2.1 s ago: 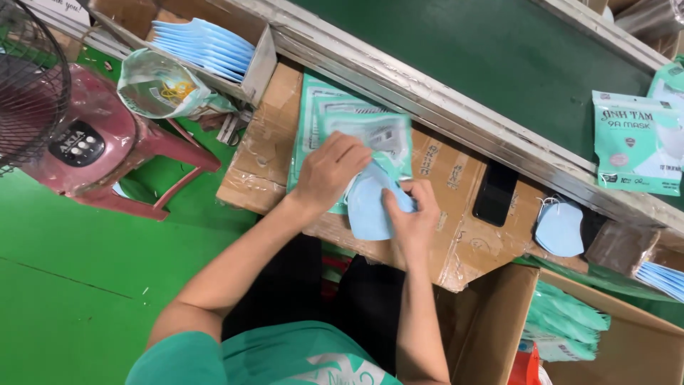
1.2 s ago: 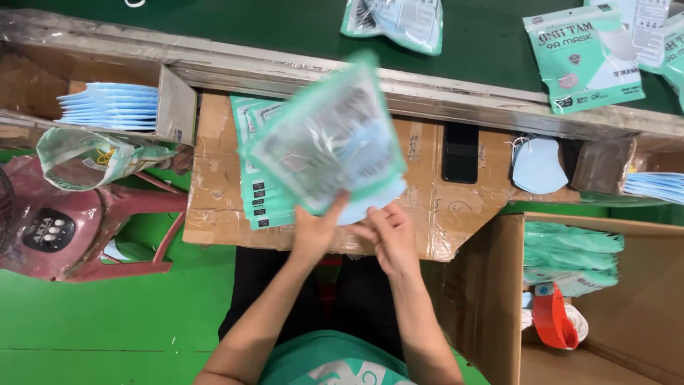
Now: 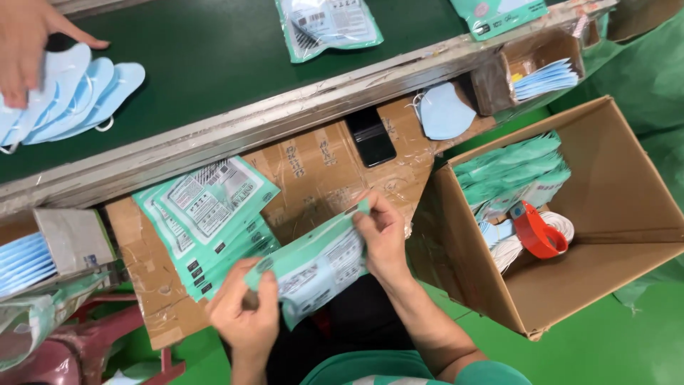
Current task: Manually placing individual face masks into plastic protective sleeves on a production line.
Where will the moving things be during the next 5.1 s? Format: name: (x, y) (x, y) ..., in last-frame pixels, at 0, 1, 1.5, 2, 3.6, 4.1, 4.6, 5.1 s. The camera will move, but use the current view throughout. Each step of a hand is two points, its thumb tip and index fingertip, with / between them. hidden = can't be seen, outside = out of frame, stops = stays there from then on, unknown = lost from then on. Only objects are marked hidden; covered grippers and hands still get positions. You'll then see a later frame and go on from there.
green and clear plastic mask pouch: (315, 265) (342, 21) outside stops
stack of light blue face masks: hidden hidden hidden hidden outside outside outside (94, 51)
green and clear plastic mask pouch: (217, 200) (217, 200) (200, 214) (197, 214) (223, 199) stops
stack of empty green mask pouches: (208, 230) (213, 232) (214, 232) (210, 232) (232, 218) stops
left hand: (266, 271)/(261, 262) (185, 262)/(138, 253) (165, 236)/(146, 224) (156, 229)/(135, 217) (216, 262)/(204, 254) outside outside (149, 67)/(88, 11)
right hand: (352, 214)/(356, 214) (293, 125)/(304, 93) (239, 242)/(241, 196) (237, 219)/(242, 193) unknown

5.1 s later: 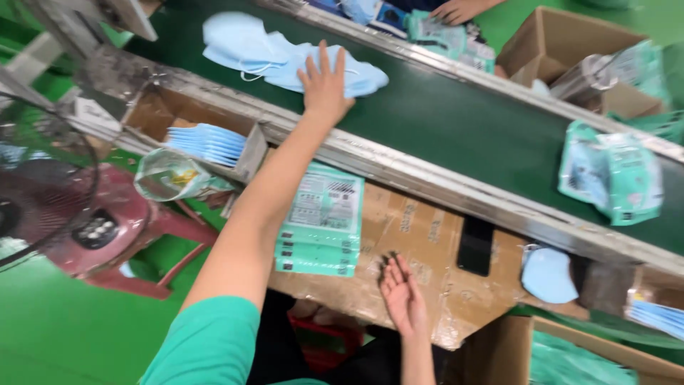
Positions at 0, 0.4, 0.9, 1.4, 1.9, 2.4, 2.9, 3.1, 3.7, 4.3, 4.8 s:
stack of light blue face masks: (321, 73) (406, 195) (410, 277) (395, 273) (393, 281) (404, 286) (420, 274) (422, 265) (340, 263) (366, 270) (346, 245)
green and clear plastic mask pouch: (326, 201) (326, 201) (326, 201) (326, 201) (326, 201) (326, 201) (326, 201) (313, 210) (319, 207) (356, 200) (306, 205)
left hand: (344, 99)/(340, 53) (398, 206)/(420, 197) (406, 299)/(408, 234) (400, 305)/(406, 251) (401, 311)/(405, 262) (399, 298)/(398, 258) (339, 266)/(349, 254) (308, 252)/(313, 243) (325, 239)/(332, 229) (349, 269)/(348, 253) (339, 257)/(332, 243)
right hand: (410, 275)/(398, 257) (439, 265)/(474, 243) (420, 302)/(449, 261) (409, 300)/(453, 268) (406, 311)/(451, 274) (398, 298)/(425, 275) (435, 290)/(443, 278) (437, 272)/(445, 261) (359, 250)/(361, 241) (382, 262)/(394, 258) (372, 271)/(380, 256)

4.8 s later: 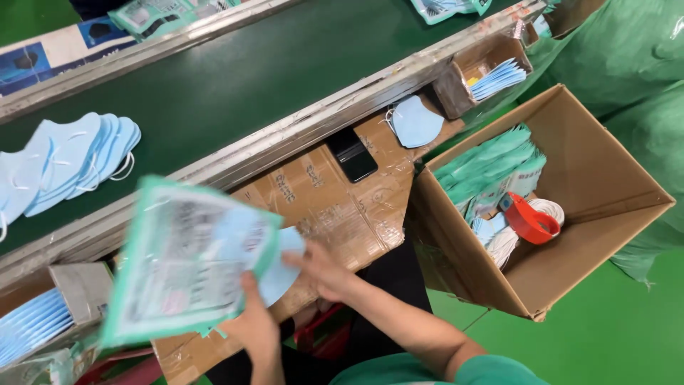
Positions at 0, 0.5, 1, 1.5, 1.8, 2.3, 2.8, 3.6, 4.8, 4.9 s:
stack of light blue face masks: (259, 252) (249, 250) (264, 295) (297, 322) (297, 313) (302, 307) hidden hidden hidden hidden
green and clear plastic mask pouch: (192, 260) (259, 245) (259, 296) (293, 311) (292, 307) (294, 300) (269, 128) (387, 17) stops
stack of light blue face masks: (80, 158) (80, 158) (80, 158) (80, 158) (80, 158) (80, 158) (80, 158) (344, 204) (324, 211) (299, 223)
left hand: (254, 274)/(241, 269) (313, 310)/(313, 298) (227, 328)/(219, 311) (228, 334)/(224, 317) (239, 334)/(237, 324) (266, 308)/(262, 307) (173, 194)/(97, 177) (316, 242)/(302, 210) (228, 280)/(220, 273) (223, 278)/(218, 272)
right hand: (286, 258)/(284, 239) (298, 257)/(295, 241) (309, 257)/(310, 241) (314, 254)/(316, 254) (316, 254)/(319, 253) (313, 272)/(317, 267) (274, 170)/(275, 155) (334, 214)/(329, 199) (331, 207)/(319, 201) (309, 213)/(298, 206)

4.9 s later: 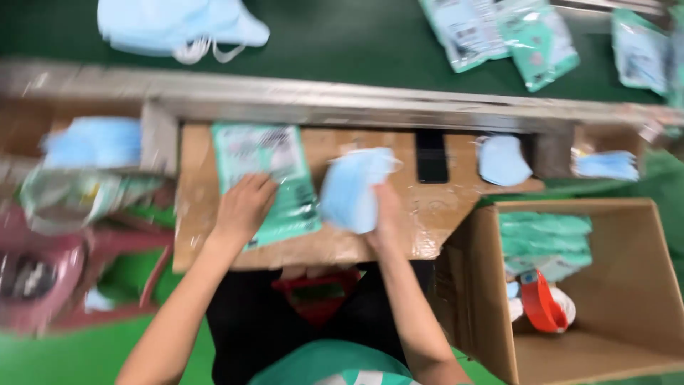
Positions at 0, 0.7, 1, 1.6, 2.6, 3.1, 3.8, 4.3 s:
stack of light blue face masks: (356, 188) (314, 225) (327, 215) (300, 203) (315, 234) (333, 264) (324, 269) (316, 262)
green and clear plastic mask pouch: (260, 163) (281, 166) (294, 154) (249, 179) (312, 233) (326, 253) (321, 260) (315, 251)
left hand: (273, 195)/(273, 187) (287, 195)/(285, 190) (324, 217)/(318, 209) (293, 213)/(283, 199) (280, 236)/(277, 219) (302, 255)/(302, 245) (319, 259)/(316, 251) (317, 249)/(310, 239)
right hand: (376, 184)/(368, 173) (320, 212)/(323, 207) (341, 203)/(349, 190) (334, 220)/(334, 203) (373, 225)/(385, 202) (378, 225)/(379, 226) (351, 246)/(354, 244) (336, 246)/(338, 238)

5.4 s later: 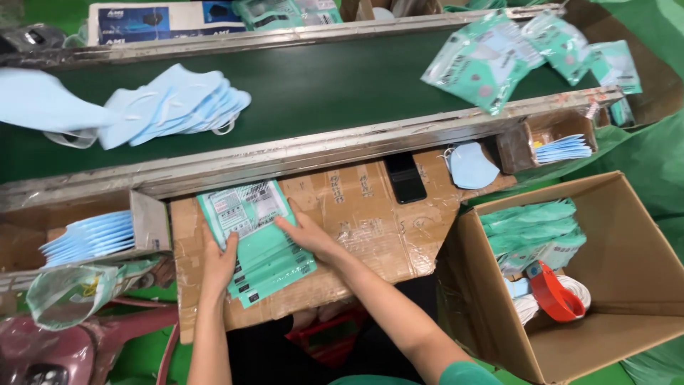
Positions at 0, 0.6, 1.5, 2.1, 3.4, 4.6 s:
stack of light blue face masks: (176, 105) (179, 98) (373, 238) (353, 242) (354, 214) (318, 255)
green and clear plastic mask pouch: (248, 212) (237, 217) (237, 217) (237, 217) (235, 213) (276, 208)
left hand: (233, 233)/(204, 218) (225, 131)/(177, 82) (362, 268)/(334, 207) (356, 259)/(330, 227) (254, 240)/(252, 234) (289, 249)/(277, 236)
right hand: (279, 219)/(285, 201) (323, 226)/(315, 213) (369, 250)/(371, 215) (361, 257)/(384, 205) (364, 206)/(354, 195) (326, 233)/(334, 211)

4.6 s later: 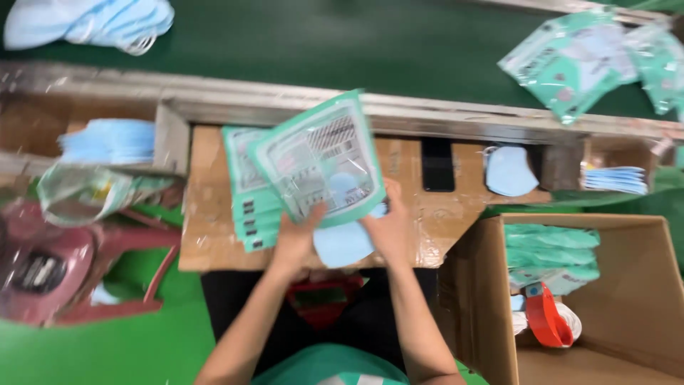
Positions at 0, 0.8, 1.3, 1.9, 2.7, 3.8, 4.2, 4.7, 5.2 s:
stack of light blue face masks: (345, 219) (353, 188) (347, 237) (353, 275) (355, 274) (364, 195) (482, 67) stops
green and clear plastic mask pouch: (318, 160) (356, 184) (349, 235) (355, 266) (350, 274) (363, 189) (487, 71) stops
stack of empty green mask pouches: (256, 192) (256, 192) (256, 192) (256, 192) (256, 192) (256, 192) (283, 184) (287, 186) (289, 182)
left hand: (322, 205)/(311, 189) (380, 278)/(382, 267) (313, 234)/(312, 219) (332, 249)/(334, 245) (354, 271)/(356, 261) (276, 221)/(268, 194) (244, 183)/(223, 167) (256, 171)/(236, 145) (255, 167)/(237, 142)
right hand: (362, 201)/(376, 181) (387, 216)/(393, 203) (404, 226)/(413, 215) (390, 238)/(395, 244) (372, 268)/(375, 260) (397, 203)/(402, 183) (336, 171)/(342, 153) (324, 160)/(329, 146) (339, 164)/(339, 152)

